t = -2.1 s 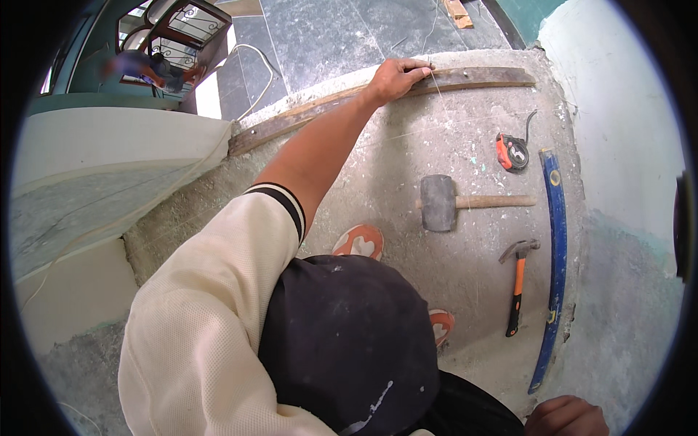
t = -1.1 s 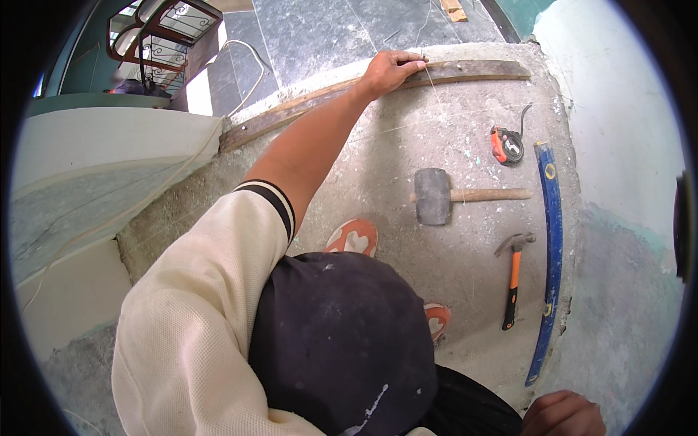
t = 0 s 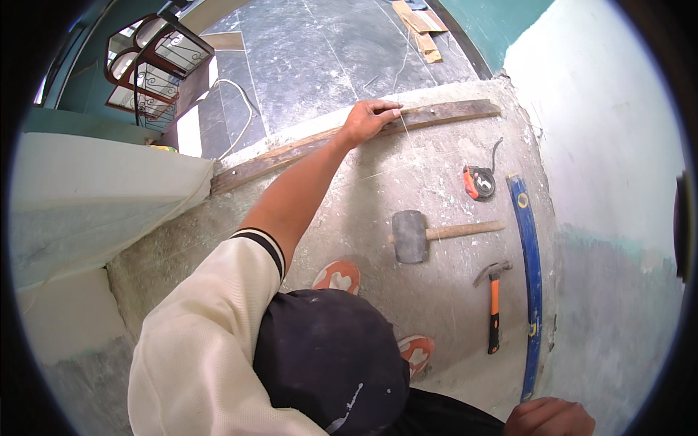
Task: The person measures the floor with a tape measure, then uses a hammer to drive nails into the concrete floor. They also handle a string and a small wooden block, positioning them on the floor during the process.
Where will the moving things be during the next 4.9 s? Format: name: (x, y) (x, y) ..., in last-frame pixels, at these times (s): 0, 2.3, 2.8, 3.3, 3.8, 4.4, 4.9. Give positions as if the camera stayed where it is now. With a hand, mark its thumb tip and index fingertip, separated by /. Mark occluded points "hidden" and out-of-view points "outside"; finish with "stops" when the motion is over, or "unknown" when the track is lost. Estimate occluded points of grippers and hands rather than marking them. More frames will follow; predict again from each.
brown tile piece wound with string: (425, 21) (426, 20) (354, 25) (300, 75) (314, 205) (212, 253) (182, 274)
left hand: (398, 113)/(398, 108) (410, 25)/(409, 22) (317, 33)/(315, 30) (271, 66)/(284, 64) (281, 142)/(301, 138) (209, 231)/(220, 220) (178, 285)/(185, 273)

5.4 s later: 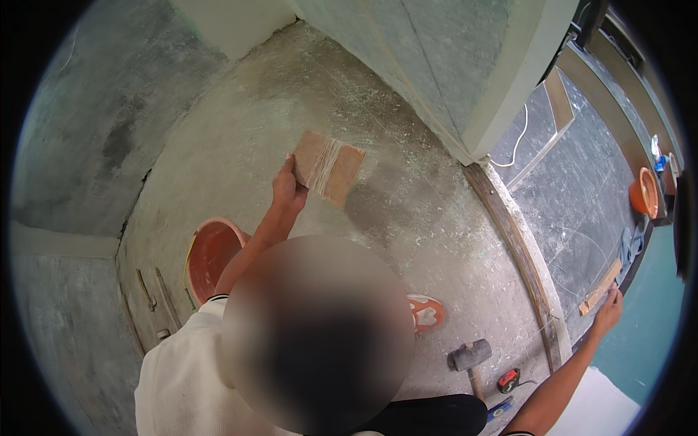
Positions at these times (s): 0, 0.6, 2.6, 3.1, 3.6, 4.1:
brown tile piece wound with string: (327, 167) (393, 184) (316, 199) (319, 179) (353, 191) (343, 219)
left hand: (289, 155)/(302, 155) (345, 151)/(359, 155) (298, 174)/(304, 179) (306, 155)/(313, 160) (337, 156)/(335, 162) (332, 176)/(332, 181)
right hand: (614, 288)/(613, 289) (380, 245)/(390, 221) (635, 255)/(639, 249) (482, 376)/(485, 373) (528, 327)/(525, 329) (565, 271)/(564, 269)

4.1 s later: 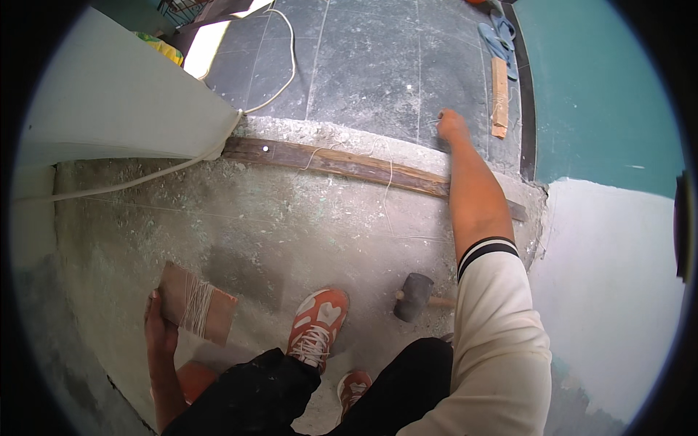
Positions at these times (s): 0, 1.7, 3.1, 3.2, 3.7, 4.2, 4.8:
brown tile piece wound with string: (197, 304) (225, 316) (226, 292) (217, 301) (189, 333) (103, 393) (143, 385)
left hand: (153, 292)/(163, 286) (198, 299)/(199, 303) (174, 291)/(181, 290) (167, 291)/(175, 287) (125, 340)/(137, 327) (115, 434)/(116, 423) (135, 404)/(138, 398)
right hand: (444, 119)/(443, 117) (498, 151)/(511, 133) (527, 162)/(526, 161) (547, 160)/(544, 158) (219, 331)/(202, 302) (136, 386)/(158, 368) unknown

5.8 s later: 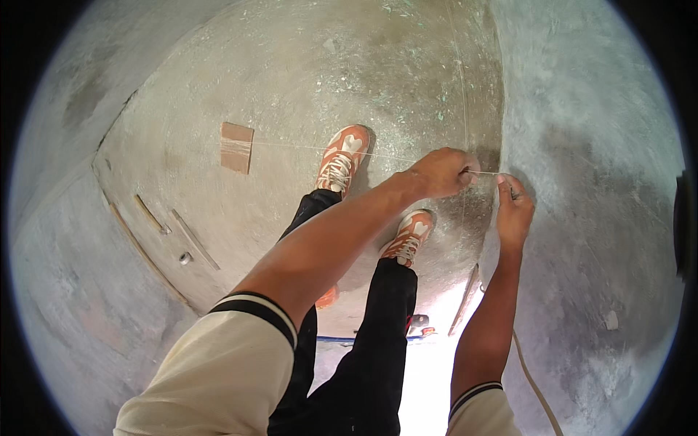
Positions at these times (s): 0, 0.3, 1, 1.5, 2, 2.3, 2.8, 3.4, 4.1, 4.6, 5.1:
left hand: (471, 180)/(473, 170) (465, 143)/(463, 144) (454, 140)/(459, 138) (455, 144)/(458, 141) (440, 149)/(443, 147) (442, 160)/(447, 158) (446, 146)/(449, 147) (478, 130)/(478, 131) (475, 146)/(472, 147) stops
right hand: (501, 178)/(504, 177) (495, 155)/(498, 156) (461, 150)/(468, 142) (470, 160)/(468, 157) (476, 163)/(476, 159) (465, 161)/(465, 152) (451, 152)/(451, 150) (491, 139)/(487, 135) (475, 153)/(478, 143) (483, 156)/(480, 153) (489, 154)/(484, 154)

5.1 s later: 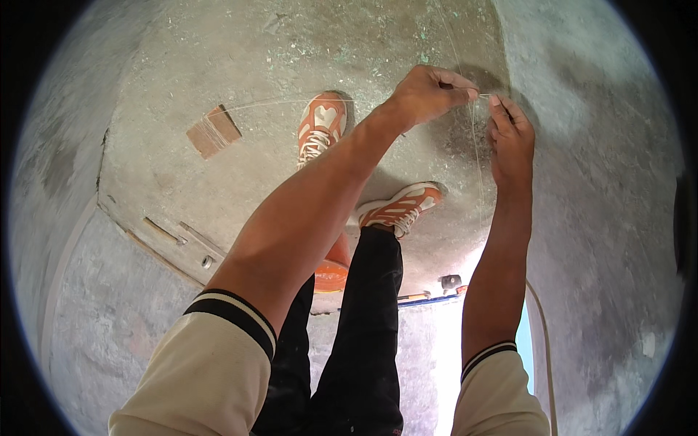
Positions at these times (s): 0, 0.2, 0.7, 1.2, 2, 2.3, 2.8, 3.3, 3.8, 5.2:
silver nail: hidden hidden hidden hidden (473, 66) (469, 73) (496, 58) (476, 65) (490, 74) (491, 97)
left hand: (474, 96)/(470, 95) (479, 98)/(474, 96) (478, 95)/(470, 96) (473, 93)/(468, 92) (477, 69)/(471, 73) (472, 78)/(466, 77) (491, 67)/(485, 58) (478, 68)/(483, 61) (486, 81)/(491, 74) (489, 96)/(495, 90)
right hand: (493, 99)/(488, 98) (507, 97)/(503, 91) (517, 94)/(518, 86) (496, 94)/(498, 85) (473, 107)/(472, 105) (496, 108)/(498, 105) (519, 101)/(523, 102) (463, 93)/(459, 101) (475, 102)/(476, 105) (477, 117)/(471, 116)

